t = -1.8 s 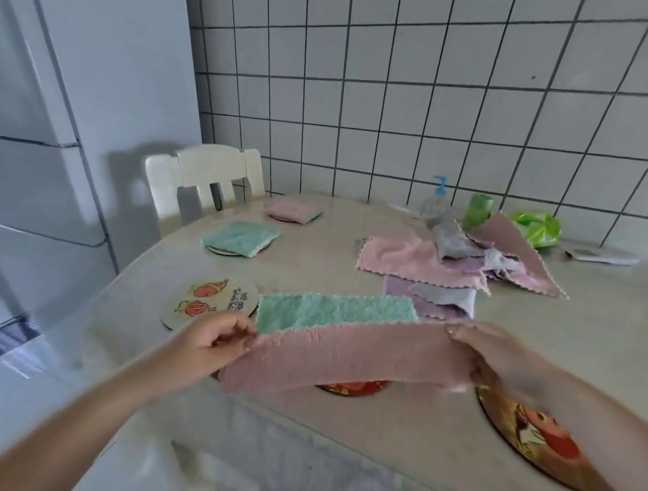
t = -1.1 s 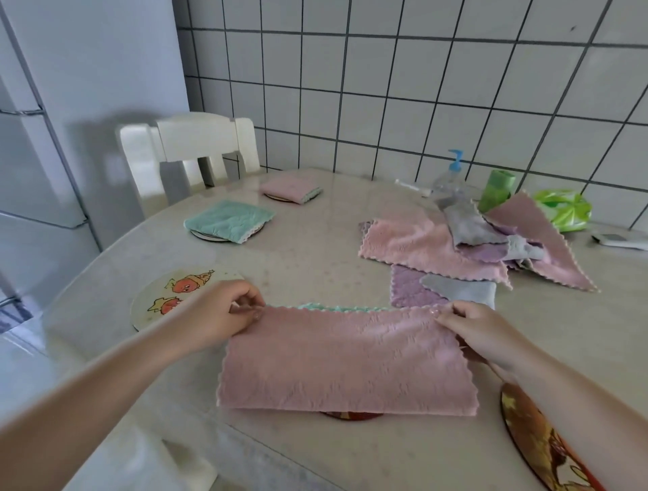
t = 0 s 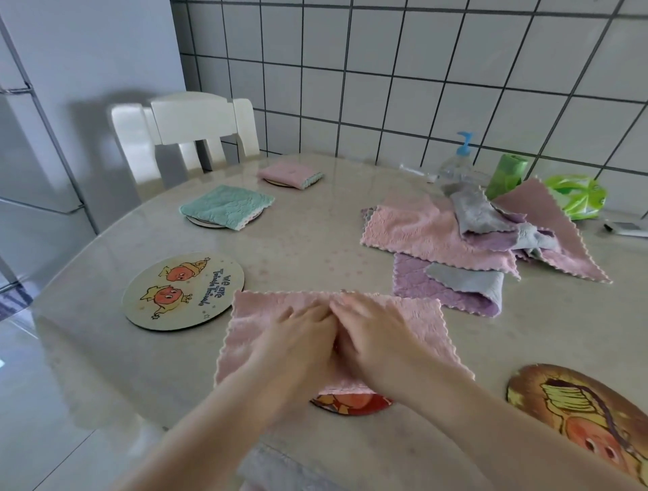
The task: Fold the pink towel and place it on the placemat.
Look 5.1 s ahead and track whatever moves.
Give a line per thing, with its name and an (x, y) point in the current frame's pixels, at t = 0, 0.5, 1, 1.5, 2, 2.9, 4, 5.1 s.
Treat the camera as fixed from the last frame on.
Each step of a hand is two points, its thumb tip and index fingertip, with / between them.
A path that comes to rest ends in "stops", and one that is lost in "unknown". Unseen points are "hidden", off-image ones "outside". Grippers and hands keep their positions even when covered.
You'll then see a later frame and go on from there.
pink towel with green backing: (339, 339) (340, 347) (335, 337) (336, 340) (341, 343) (360, 361) (363, 317) (352, 308)
left hand: (332, 342)/(344, 312) (305, 349)/(287, 290) (352, 414)/(366, 405) (342, 408)/(352, 405) (333, 394)/(341, 401) (315, 347)/(323, 312) (315, 311)/(311, 325) (313, 286)/(323, 273)
right hand: (330, 321)/(327, 289) (392, 353)/(393, 299) (344, 297)/(337, 286) (325, 300)/(336, 295) (341, 292)/(340, 290) (393, 335)/(379, 297) (404, 318)/(416, 344) (383, 291)/(390, 268)

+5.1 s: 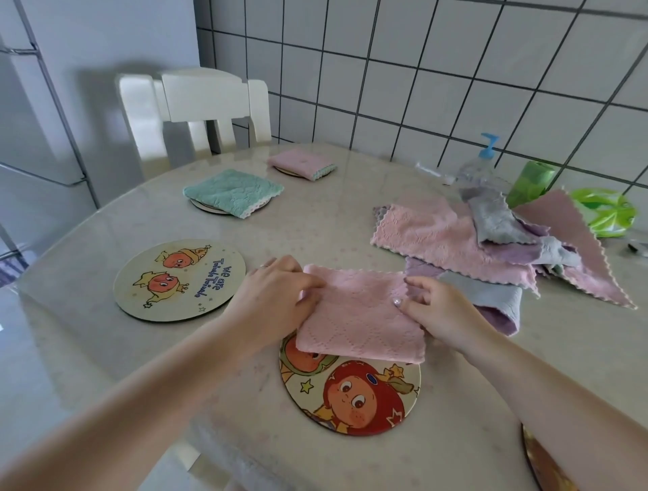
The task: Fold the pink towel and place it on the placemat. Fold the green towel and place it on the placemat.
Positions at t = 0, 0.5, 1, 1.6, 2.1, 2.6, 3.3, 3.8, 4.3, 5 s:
pink towel with green backing: (359, 314) (354, 300) (360, 321) (358, 318) (174, 268) (140, 267) (149, 284) (180, 278) stops
green towel with pink backing: (440, 241) (440, 241) (440, 241) (440, 241) (440, 241) (440, 241) (440, 241) (440, 241) (440, 239) (451, 189)
left hand: (319, 286)/(331, 273) (348, 316)/(353, 285) (309, 310)/(308, 273) (310, 294)/(321, 271) (180, 232)/(215, 217) (150, 238)/(184, 229) (196, 249)/(218, 232) (265, 252)/(277, 241) (382, 259)/(399, 254) (401, 177)/(431, 162)
right hand: (393, 298)/(402, 273) (349, 308)/(354, 276) (405, 313)/(407, 280) (397, 315)/(389, 286) (264, 285)/(254, 262) (225, 287)/(216, 265) (196, 298)/(202, 247) (268, 269)/(269, 246) (421, 286)/(425, 272) (524, 208)/(517, 160)

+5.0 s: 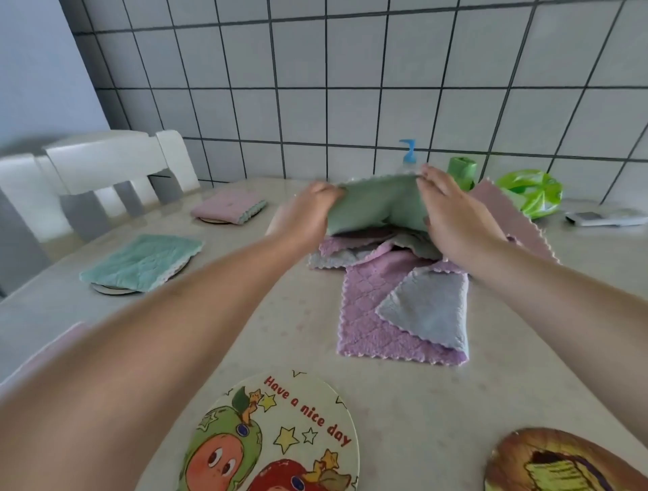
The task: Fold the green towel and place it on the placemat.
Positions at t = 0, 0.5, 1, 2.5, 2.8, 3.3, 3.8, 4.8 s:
green towel with pink backing: (379, 206) (367, 167) (323, 167) (332, 413) (329, 407) (321, 414) (315, 417) (325, 412)
left hand: (314, 210)/(343, 187) (286, 120)/(285, 114) (176, 66)/(178, 71) (190, 382)/(171, 388) (199, 373)/(182, 375) (266, 399)/(283, 374) (258, 478)/(259, 366) outside
right hand: (444, 217)/(423, 170) (451, 118)/(446, 111) (445, 74)/(447, 82) (401, 361)/(408, 357) (402, 359)/(410, 346) (321, 413)/(323, 359) outside/(351, 372) (308, 372)/(313, 355)

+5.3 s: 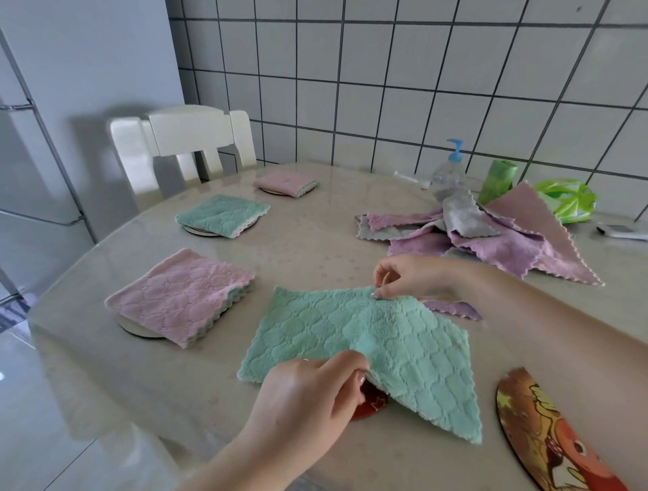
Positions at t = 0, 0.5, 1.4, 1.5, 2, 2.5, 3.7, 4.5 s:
green towel with pink backing: (370, 339) (376, 358) (359, 390) (359, 392) (351, 340) (346, 315) (339, 310) (350, 314)
left hand: (357, 377)/(367, 377) (329, 352)/(316, 343) (289, 364)/(326, 317) (295, 374)/(337, 341) (317, 359)/(339, 340) (323, 309)/(296, 246) (338, 311)/(329, 275) (313, 300)/(319, 274)
right hand: (370, 298)/(374, 292) (387, 305)/(358, 296) (403, 388)/(375, 338) (408, 401)/(372, 366) (420, 374)/(394, 346) (379, 302)/(396, 322) (340, 302)/(352, 271) (379, 303)/(377, 282)

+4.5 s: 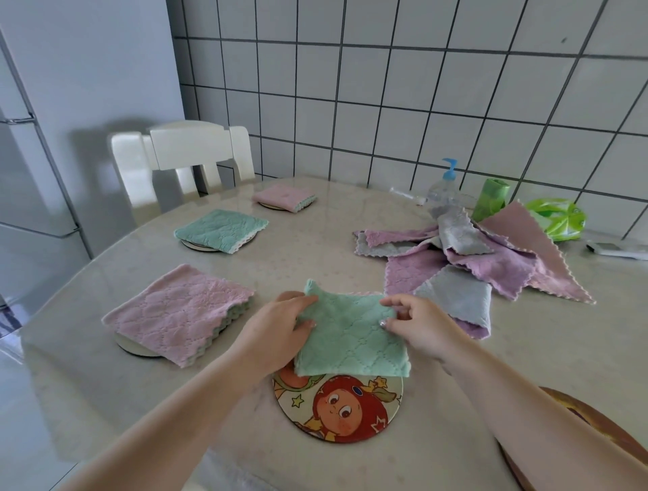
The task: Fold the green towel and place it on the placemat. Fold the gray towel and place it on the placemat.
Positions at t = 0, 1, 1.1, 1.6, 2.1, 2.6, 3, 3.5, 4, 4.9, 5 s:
green towel with pink backing: (351, 334) (334, 380) (334, 381) (340, 392) (345, 364) stops
gray towel with purple backing: (438, 286) (438, 286) (438, 286) (438, 286) (435, 282) (437, 282) (457, 222) (449, 200) (415, 160) (385, 307) (385, 306)
left hand: (313, 317)/(318, 290) (308, 339)/(323, 314) (305, 341)/(320, 313) (342, 367)/(341, 318) (391, 319)/(406, 320) (398, 282)/(403, 285) (380, 194)/(397, 189) (378, 106)/(379, 112) (327, 85)/(342, 78) (308, 259)/(303, 269) (311, 257)/(306, 267)
right hand: (379, 321)/(377, 299) (380, 385)/(378, 370) (379, 385)/(378, 371) (356, 414)/(352, 338) (428, 309)/(422, 297) (454, 276)/(449, 277) (550, 203)/(542, 207) (562, 133)/(572, 142) (523, 128)/(540, 123) (480, 303)/(488, 320) (475, 294)/(482, 310)

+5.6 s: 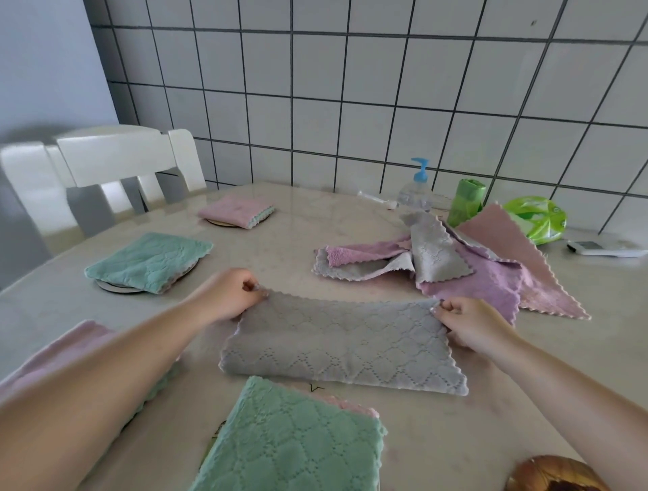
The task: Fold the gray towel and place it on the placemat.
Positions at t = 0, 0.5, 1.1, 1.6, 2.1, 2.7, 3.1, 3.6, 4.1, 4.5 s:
gray towel with purple backing: (344, 342) (341, 341) (339, 344) (350, 344) (346, 340) (387, 303) (459, 411) (479, 433) (483, 404) (465, 359)
left hand: (269, 292)/(257, 297) (339, 334)/(349, 310) (292, 355)/(294, 306) (331, 363)/(341, 367) (331, 360)/(333, 362) (331, 289)/(333, 274) (395, 376)/(410, 345) (381, 411)/(414, 419) (410, 405)/(428, 407) (404, 347)/(414, 314)
right hand: (432, 310)/(436, 322) (343, 320)/(335, 290) (390, 350)/(399, 312) (345, 301)/(342, 301) (343, 299)/(343, 295) (400, 255)/(372, 229) (485, 375)/(468, 335) (551, 452)/(508, 439) (536, 435)/(540, 455) (499, 347)/(519, 373)

